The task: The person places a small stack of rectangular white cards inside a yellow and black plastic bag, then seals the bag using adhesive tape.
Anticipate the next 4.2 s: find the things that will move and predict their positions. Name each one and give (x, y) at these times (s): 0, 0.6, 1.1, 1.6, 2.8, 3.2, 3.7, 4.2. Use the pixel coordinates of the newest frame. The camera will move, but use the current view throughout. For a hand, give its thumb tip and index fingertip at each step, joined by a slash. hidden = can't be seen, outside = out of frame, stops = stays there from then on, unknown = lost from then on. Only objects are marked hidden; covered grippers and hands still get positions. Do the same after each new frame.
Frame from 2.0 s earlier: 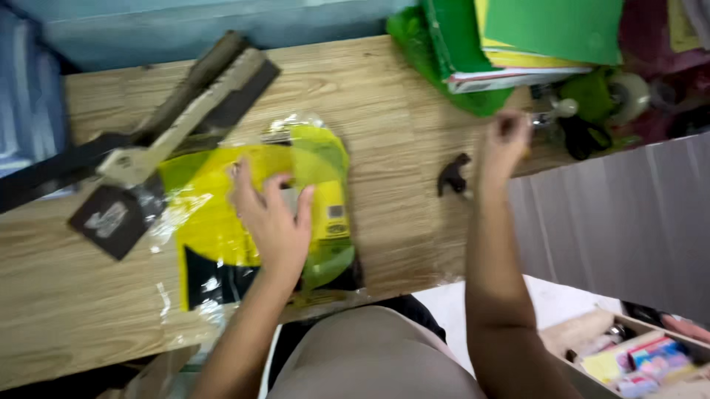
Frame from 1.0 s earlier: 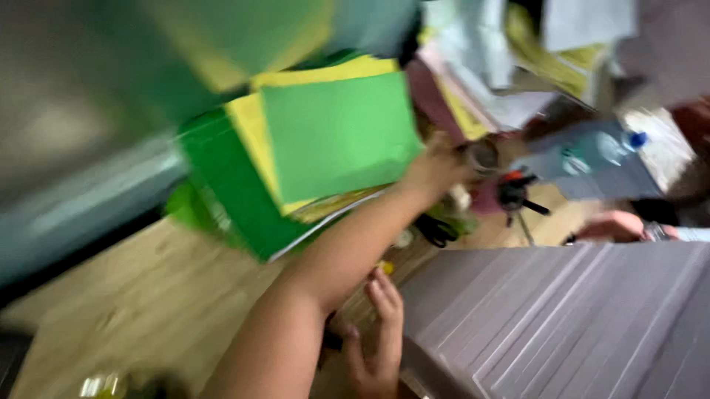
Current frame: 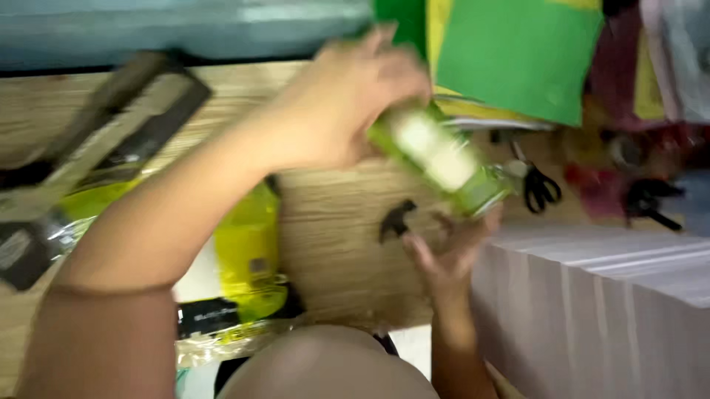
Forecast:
green tape dispenser: (436, 157) (336, 211) (339, 201) stops
yellow and black plastic bag: (227, 260) (227, 260) (227, 260) (227, 260) (227, 260) (227, 260) (222, 250) (177, 246)
stack of white cards: (200, 275) (200, 275) (200, 275) (200, 275) (200, 275) (200, 275) (200, 275) (161, 277)
left hand: (378, 149)/(418, 101) (288, 180)/(326, 137) (69, 271)/(58, 258) (105, 267)/(86, 252) (168, 312)/(163, 317) (127, 299)/(118, 303) (113, 300)/(98, 290) (175, 286)/(169, 280)
right hand: (409, 232)/(497, 200) (324, 257)/(356, 242) (403, 393)/(409, 394) (348, 346)/(350, 346) outside/(373, 396) outside/(342, 392) (303, 310)/(340, 303) (237, 330)/(232, 303)

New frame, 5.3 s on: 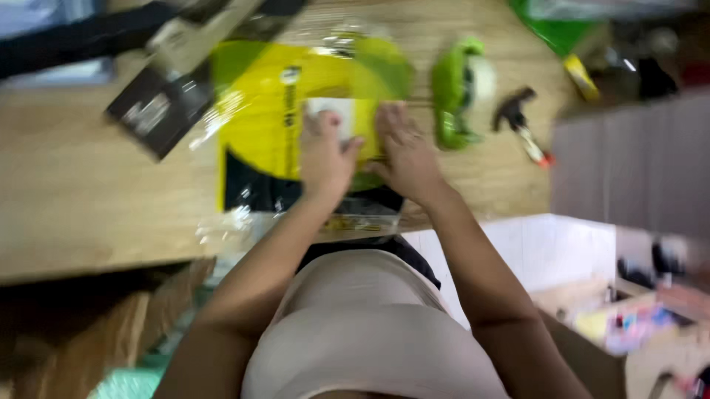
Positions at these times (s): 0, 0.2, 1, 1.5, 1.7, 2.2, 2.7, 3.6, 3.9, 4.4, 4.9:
yellow and black plastic bag: (311, 127) (300, 131) (310, 130) (323, 133) (325, 131) (324, 139) (320, 130) (321, 126) (323, 125) (321, 127) (316, 131)
stack of white cards: (335, 120) (341, 117) (328, 119) (291, 151) (291, 151) (291, 151) hidden hidden hidden hidden hidden
left hand: (362, 140)/(338, 123) (369, 142)/(336, 121) (358, 144)/(334, 121) (236, 137)/(199, 133) (233, 154)/(215, 158) (254, 164)/(267, 174) (345, 159)/(338, 166) (350, 151)/(347, 159) (353, 149)/(351, 158) (354, 151)/(351, 156) (367, 159)/(360, 156)
right hand: (364, 169)/(377, 115) (371, 154)/(375, 114) (368, 155)/(374, 112) (363, 155)/(363, 108) (361, 156)/(362, 109) (349, 162)/(340, 117) (342, 163)/(324, 123) (342, 162)/(321, 118) (342, 160)/(323, 121) (345, 161)/(320, 116) (333, 106)/(337, 41)

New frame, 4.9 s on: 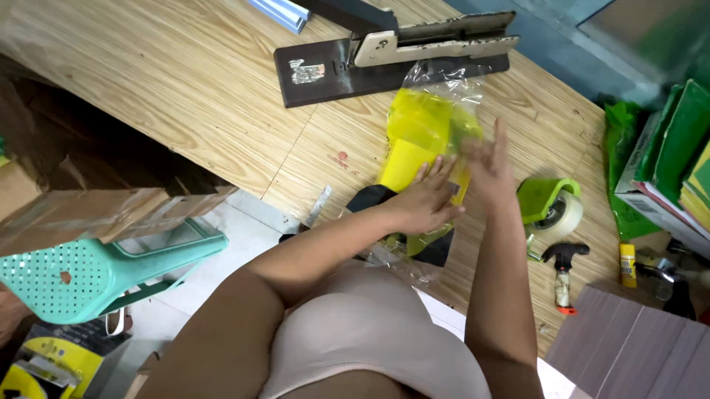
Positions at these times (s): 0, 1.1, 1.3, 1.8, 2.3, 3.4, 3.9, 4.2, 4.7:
left hand: (466, 213)/(450, 207) (423, 203)/(447, 204) (430, 202)/(450, 202) (432, 203)/(451, 202) (431, 204)/(450, 203) (428, 205)/(462, 178) (425, 207)/(460, 183) (441, 210)/(458, 184) (363, 266)/(394, 202)
right hand: (463, 159)/(502, 119) (553, 274)/(548, 275) (539, 267)/(531, 265) (542, 253)/(546, 254) (510, 274)/(506, 278) (447, 187)/(483, 191) (456, 186)/(460, 206) (439, 212)/(449, 227) (394, 277)/(437, 246)

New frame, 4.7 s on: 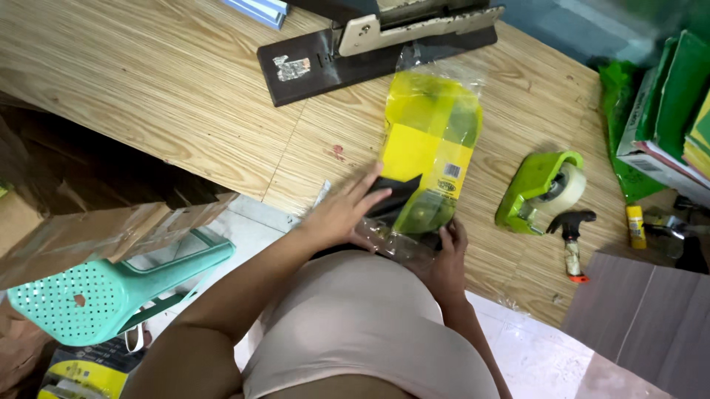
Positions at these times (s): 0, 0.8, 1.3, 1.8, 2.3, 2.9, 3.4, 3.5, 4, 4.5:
yellow and black plastic bag: (426, 153) (423, 150) (422, 174) (419, 179) (419, 182) (423, 169) stops
left hand: (369, 256)/(392, 188) (348, 212)/(358, 191) (349, 238)/(358, 227) (345, 245)/(344, 238) (375, 277)/(372, 277) (413, 273)/(421, 269) (408, 267)/(410, 265) (408, 265)/(410, 263) (422, 277)/(415, 260) (408, 276)/(416, 266)
right hand: (402, 264)/(441, 227) (437, 255)/(439, 254) (435, 251)/(452, 242) (437, 265)/(444, 262) (421, 284)/(419, 286) (417, 284)/(416, 289) (421, 273)/(422, 275) (422, 273)/(423, 275) (406, 292)/(401, 290) (411, 303)/(405, 293)

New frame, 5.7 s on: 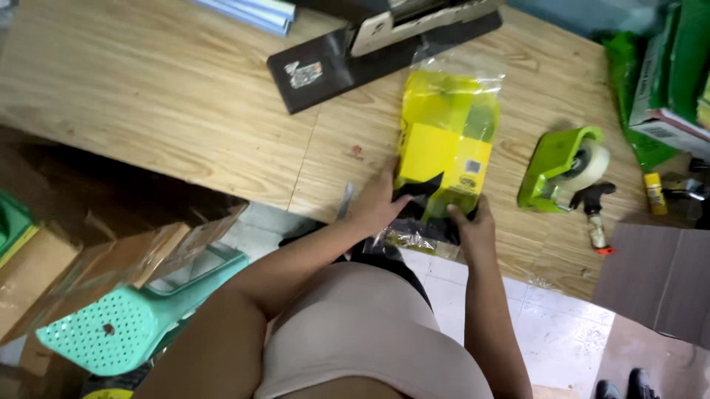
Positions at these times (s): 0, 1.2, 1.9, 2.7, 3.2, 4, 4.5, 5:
yellow and black plastic bag: (444, 153) (442, 144) (452, 143) (454, 141) (451, 139) (465, 146) stops
left hand: (414, 198)/(398, 157) (405, 208)/(380, 192) (416, 202)/(423, 189) (438, 217)/(451, 188) (430, 223)/(445, 195) (429, 226)/(447, 203) (430, 224)/(445, 200) (428, 228)/(442, 204)
right hand: (446, 206)/(463, 194) (410, 213)/(404, 190) (444, 219)/(447, 209) (430, 231)/(446, 228) (468, 223)/(483, 226) (446, 222)/(454, 235) (450, 229)/(456, 240) (452, 220)/(448, 216)

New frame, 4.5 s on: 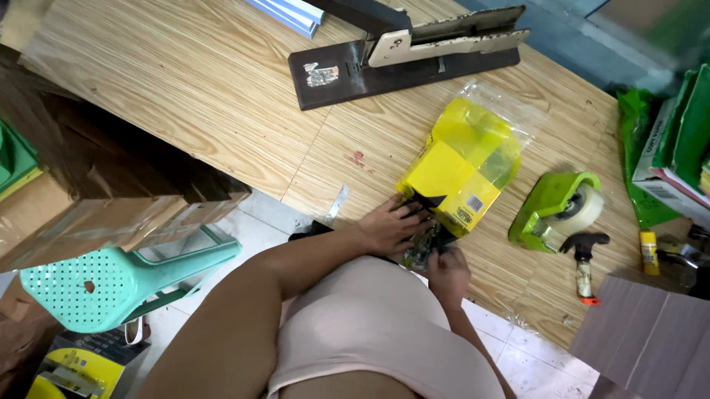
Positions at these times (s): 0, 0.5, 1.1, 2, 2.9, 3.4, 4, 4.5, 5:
left hand: (416, 243)/(434, 222) (414, 247)/(431, 226) (419, 236)/(421, 214) (414, 237)/(422, 218) (413, 241)/(423, 210) (412, 208)/(422, 197) (407, 206)/(412, 202) (405, 212)/(415, 201) (412, 207)/(413, 205)
right hand: (436, 252)/(440, 263) (437, 242)/(434, 238) (431, 243)/(432, 233) (400, 242)/(414, 223) (411, 238)/(420, 238) (426, 240)/(425, 223) (418, 228)/(421, 229) (412, 226)/(409, 223) (429, 220)/(429, 223)

